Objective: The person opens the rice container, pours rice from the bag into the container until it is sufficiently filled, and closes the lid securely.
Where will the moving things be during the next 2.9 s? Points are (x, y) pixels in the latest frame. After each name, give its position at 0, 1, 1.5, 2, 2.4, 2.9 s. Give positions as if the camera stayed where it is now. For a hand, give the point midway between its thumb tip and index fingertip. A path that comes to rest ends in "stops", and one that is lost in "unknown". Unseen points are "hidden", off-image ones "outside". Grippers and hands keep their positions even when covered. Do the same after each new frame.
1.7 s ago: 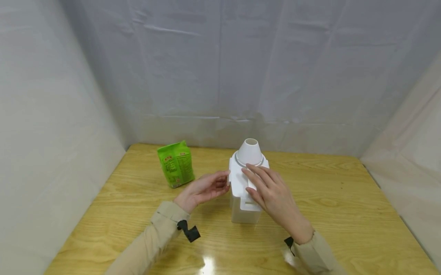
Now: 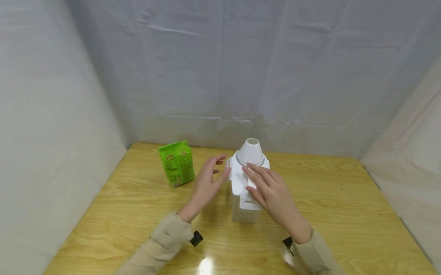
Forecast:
left hand: (223, 161) (234, 176) (235, 176) unknown
right hand: (239, 177) (262, 168) (268, 169) (267, 169) (267, 171) (262, 170)

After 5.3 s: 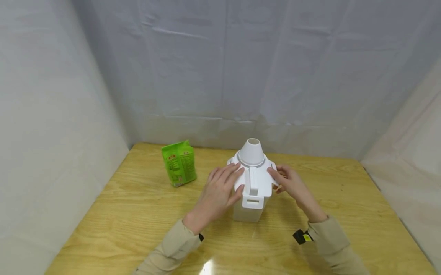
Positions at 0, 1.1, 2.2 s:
white container lid with conical cap: (252, 170) (251, 169) (258, 163)
left hand: (237, 175) (233, 174) (225, 168)
right hand: (263, 169) (242, 173) (258, 166)

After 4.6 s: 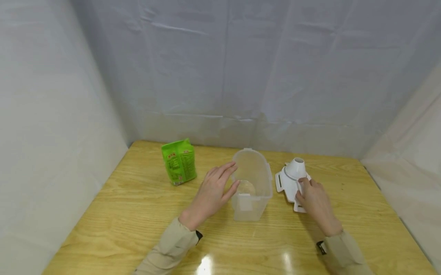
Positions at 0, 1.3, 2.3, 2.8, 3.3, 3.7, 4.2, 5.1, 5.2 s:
left hand: (232, 173) (232, 173) (232, 174) (232, 173) (231, 173) (232, 173) (220, 164) (168, 158) (171, 161)
right hand: (292, 185) (263, 175) (251, 187) (252, 189) stops

